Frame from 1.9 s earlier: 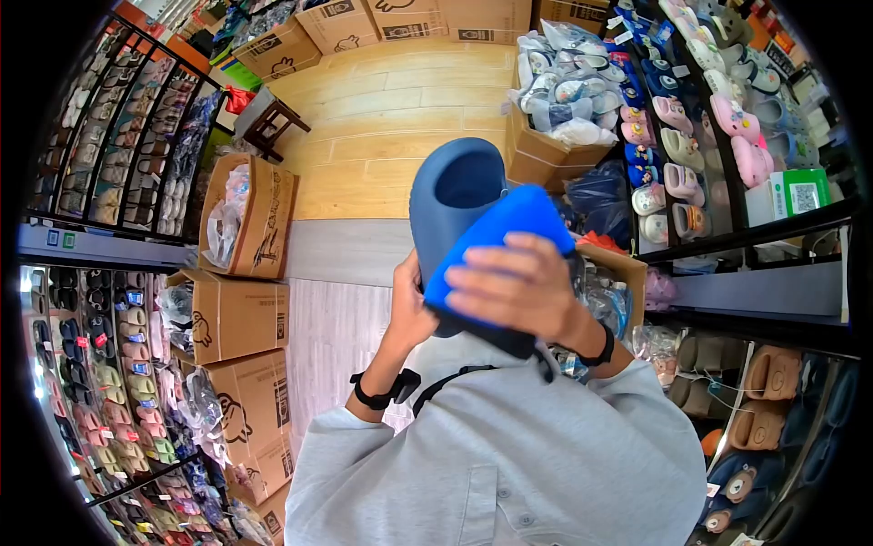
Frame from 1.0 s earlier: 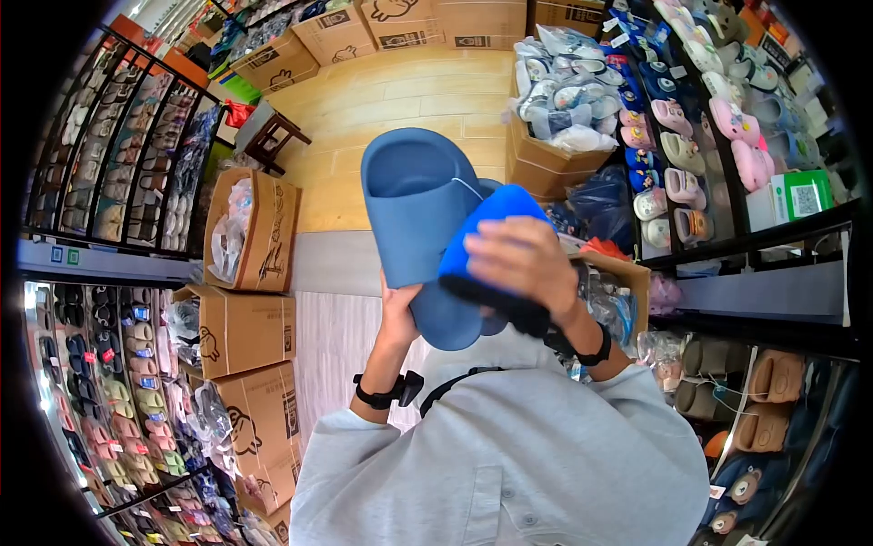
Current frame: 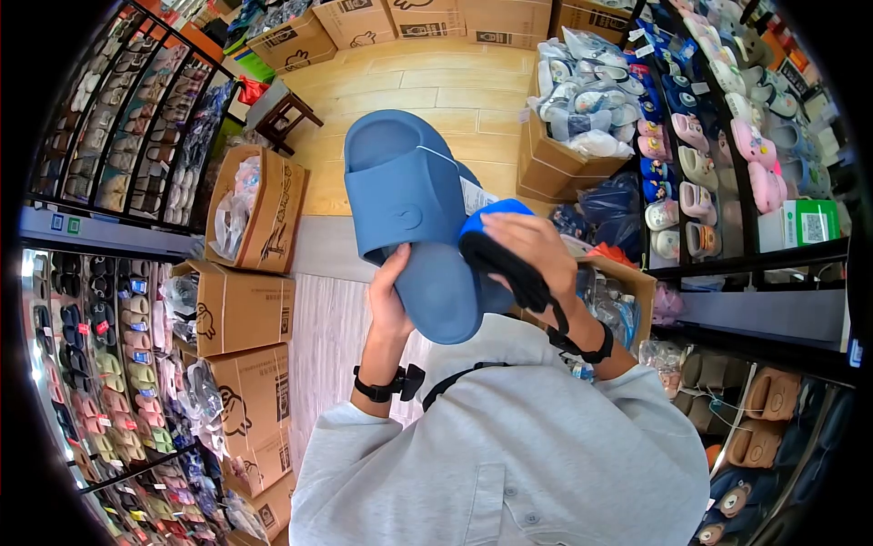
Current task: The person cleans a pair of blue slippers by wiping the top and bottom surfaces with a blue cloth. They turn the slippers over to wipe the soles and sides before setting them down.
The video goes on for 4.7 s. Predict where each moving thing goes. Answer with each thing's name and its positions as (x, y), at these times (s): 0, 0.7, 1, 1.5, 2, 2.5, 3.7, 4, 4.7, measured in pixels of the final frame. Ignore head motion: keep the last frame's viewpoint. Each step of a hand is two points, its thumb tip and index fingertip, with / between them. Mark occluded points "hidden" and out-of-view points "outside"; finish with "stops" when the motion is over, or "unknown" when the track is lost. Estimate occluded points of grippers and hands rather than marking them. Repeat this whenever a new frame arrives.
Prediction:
pair of blue slippers: (419, 227) (379, 222) (377, 223) (382, 220) (380, 220) (373, 225) (378, 252) (390, 233) (354, 240)
blue cloth with black trim: (502, 250) (489, 264) (509, 240) (518, 256) (496, 266) (484, 290) (494, 303) (485, 290) (496, 271)
left hand: (393, 241)/(416, 223) (338, 226)/(375, 201) (327, 225)/(368, 197) (349, 227)/(397, 187) (374, 239)/(407, 191) (341, 227)/(386, 183) (343, 249)/(387, 219) (401, 261)/(406, 224) (316, 231)/(358, 203)
right hand: (484, 265)/(484, 232) (485, 289)/(458, 270) (498, 252)/(481, 223) (500, 257)/(496, 221) (480, 280)/(474, 238) (480, 324)/(455, 316) (485, 318)/(472, 294) (471, 306)/(457, 272) (486, 299)/(457, 285)

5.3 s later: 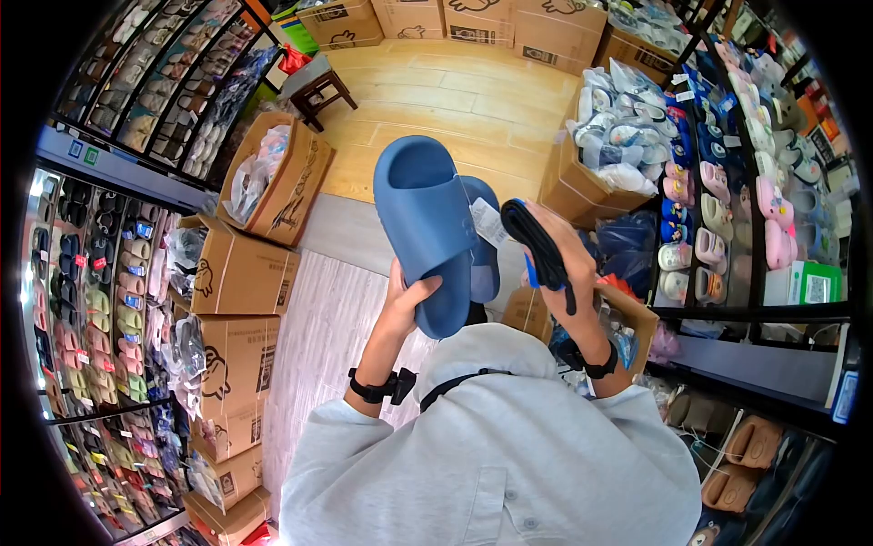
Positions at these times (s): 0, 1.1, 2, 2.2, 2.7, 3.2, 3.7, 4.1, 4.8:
pair of blue slippers: (432, 235) (454, 263) (455, 253) (434, 253) (437, 242) (464, 246) (494, 256) (499, 267) (485, 278)
blue cloth with black trim: (536, 247) (511, 244) (525, 227) (530, 217) (516, 240) (531, 253) (545, 299) (569, 293) (547, 293)
left hand: (436, 275)/(438, 234) (457, 289)/(457, 264) (447, 286)/(446, 264) (426, 283)/(427, 269) (429, 272)/(430, 258) (462, 282)/(459, 251) (472, 294)/(478, 242) (468, 306)/(480, 240) (455, 309)/(471, 244)
right hand: (527, 242)/(531, 203) (491, 263)/(476, 228) (519, 222)/(507, 180) (538, 227)/(530, 179) (507, 234)/(521, 198) (499, 272)/(517, 234) (515, 320)/(501, 317) (537, 312)/(532, 287) (527, 308)/(512, 277)

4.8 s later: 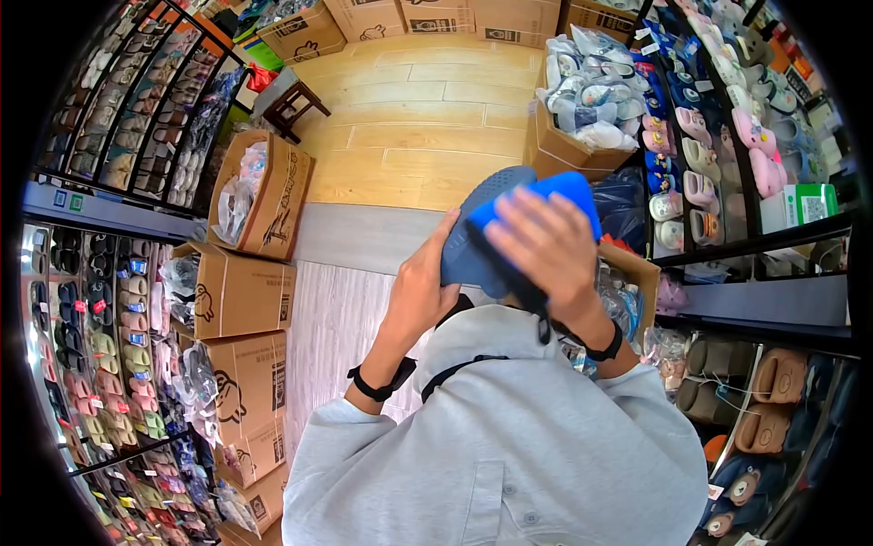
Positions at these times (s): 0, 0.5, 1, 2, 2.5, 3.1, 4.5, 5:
pair of blue slippers: (471, 238) (462, 247) (429, 224) (428, 208) (416, 218) (420, 225) (432, 235) (469, 207)
blue cloth with black trim: (532, 232) (519, 231) (499, 225) (497, 254) (530, 235) (531, 239) (490, 231) (505, 240)
left hand: (446, 276)/(451, 204) (443, 277)/(443, 224) (431, 255)/(420, 225) (409, 223)/(420, 199) (350, 215)/(438, 180) (337, 201)/(449, 175) (395, 197)/(448, 200) (452, 179)/(483, 200)
right hand: (515, 252)/(493, 220) (505, 247)/(491, 212) (485, 242)/(480, 208) (480, 286)/(462, 277) (505, 258)/(519, 222) (509, 258)/(520, 221) (479, 257)/(456, 232) (486, 271)/(457, 258)

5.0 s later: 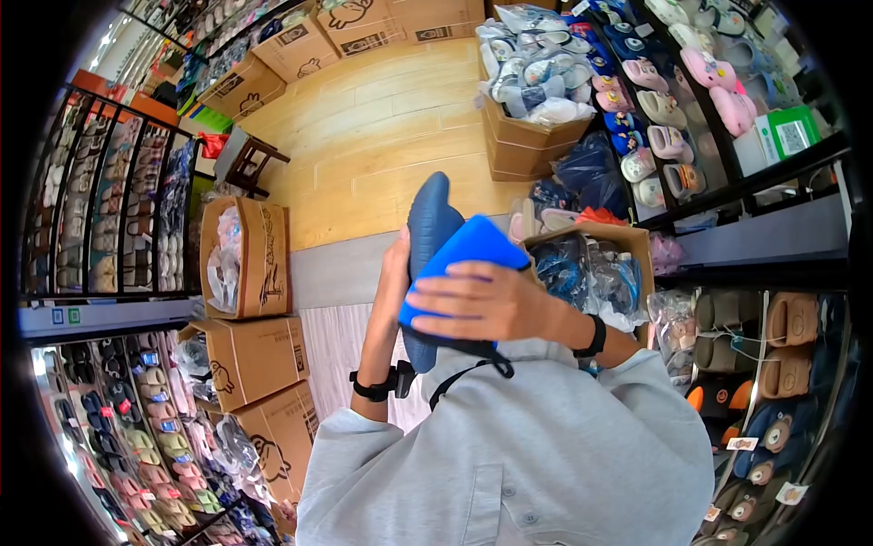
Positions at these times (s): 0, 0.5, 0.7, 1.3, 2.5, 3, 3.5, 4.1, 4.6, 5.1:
pair of blue slippers: (428, 246) (457, 228) (462, 277) (435, 270) (377, 287) (370, 295) (329, 298) (318, 303) (300, 314) (288, 331)
blue cloth with black trim: (464, 283) (478, 288) (527, 230) (474, 292) (370, 334) (362, 373) (341, 388) (299, 306) (284, 347) (296, 398)
left hand: (402, 225)/(441, 233) (428, 204)/(466, 218) (450, 217)/(474, 225) (416, 243)/(451, 257) (343, 278)/(411, 284) (343, 288)/(384, 284) (302, 290)/(348, 289) (271, 297)/(325, 270) (261, 313)/(305, 282) (251, 347)/(292, 315)
right hand: (453, 317)/(421, 316) (461, 327)/(432, 320) (510, 257)/(491, 235) (459, 332)/(428, 325) (367, 367)/(335, 359) (356, 401)/(334, 403) (339, 414)/(314, 410) (304, 310)/(276, 287) (291, 357)/(263, 349) (305, 418)/(285, 419)

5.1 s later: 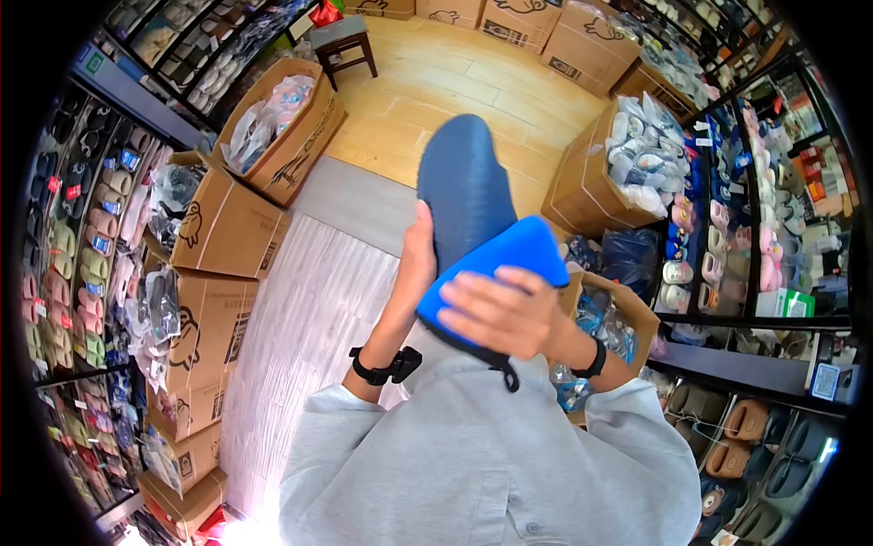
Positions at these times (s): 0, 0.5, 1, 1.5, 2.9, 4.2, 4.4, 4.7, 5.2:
pair of blue slippers: (465, 212) (446, 232) (487, 270) (515, 289) (501, 249) (491, 260) (491, 250) (477, 273) (489, 277)
blue cloth with black trim: (492, 285) (481, 319) (565, 286) (609, 297) (526, 336) (559, 276) (515, 321) (555, 268) (571, 274)
left hand: (417, 196)/(460, 199) (390, 216)/(458, 215) (463, 240)/(503, 255) (490, 260)/(519, 270) (468, 224)/(490, 253) (476, 220)/(516, 242) (465, 217)/(508, 237) (471, 224)/(502, 243) (481, 228)/(507, 245)
right hand: (473, 314)/(447, 304) (463, 346)/(436, 342) (536, 308)/(535, 283) (573, 308)/(611, 270) (505, 358)/(489, 337) (538, 297)/(530, 271) (499, 343)/(476, 331) (532, 282)/(532, 249) (554, 284)/(549, 260)

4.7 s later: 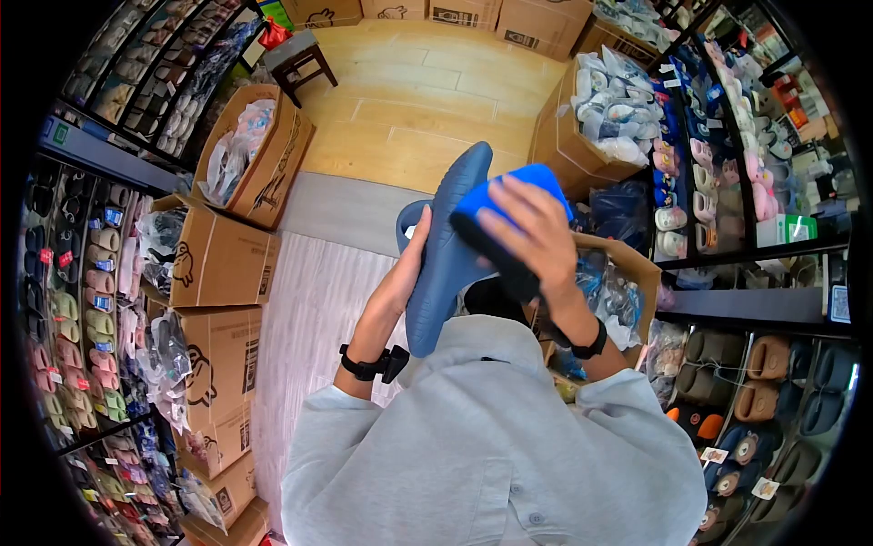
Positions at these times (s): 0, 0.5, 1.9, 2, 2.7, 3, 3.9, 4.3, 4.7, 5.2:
pair of blue slippers: (445, 250) (459, 253) (470, 271) (474, 270) (502, 233) (491, 252) (497, 256) (518, 238) (543, 218) (588, 181)
blue cloth with black trim: (509, 225) (526, 228) (532, 250) (546, 242) (528, 290) (579, 249) (578, 261) (557, 295) (580, 273) (633, 220)
left hand: (426, 202)/(467, 216) (438, 204)/(474, 217) (462, 214)/(487, 230) (468, 214)/(492, 228) (476, 200)/(512, 227) (479, 203)/(510, 225) (488, 209)/(517, 231) (499, 206)/(532, 234) (523, 190)/(552, 225) (578, 150)/(589, 197)
right hand: (490, 245)/(479, 210) (512, 242)/(497, 217) (513, 276)/(488, 254) (528, 266)/(506, 236) (510, 320)/(489, 306) (544, 264)/(561, 226) (562, 275)/(554, 246) (538, 312)/(526, 289) (554, 300)/(547, 273) (610, 245)/(612, 216)

